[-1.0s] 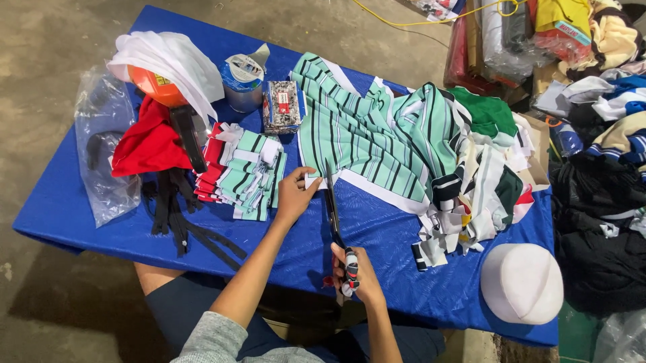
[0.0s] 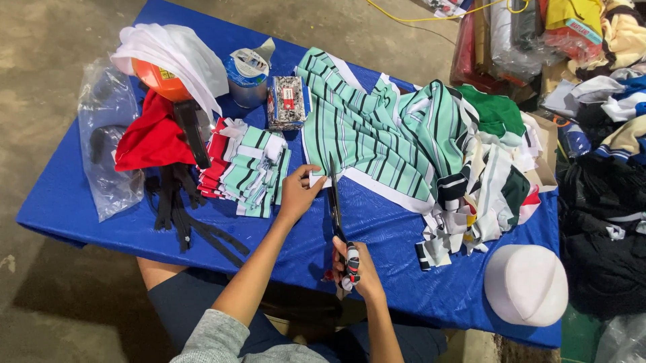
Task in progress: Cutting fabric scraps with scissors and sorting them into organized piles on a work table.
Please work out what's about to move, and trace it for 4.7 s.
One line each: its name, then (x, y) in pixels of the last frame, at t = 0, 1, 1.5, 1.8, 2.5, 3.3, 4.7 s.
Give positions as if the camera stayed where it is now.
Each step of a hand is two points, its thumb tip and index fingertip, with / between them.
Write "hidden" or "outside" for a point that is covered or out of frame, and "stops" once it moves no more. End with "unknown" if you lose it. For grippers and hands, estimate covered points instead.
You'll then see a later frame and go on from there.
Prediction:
right hand: (331, 238)/(338, 263) (342, 236)/(343, 262) (334, 236)/(331, 255) (336, 237)/(332, 257) (333, 234)/(331, 257) (340, 247)/(332, 255) (333, 241)/(339, 253)

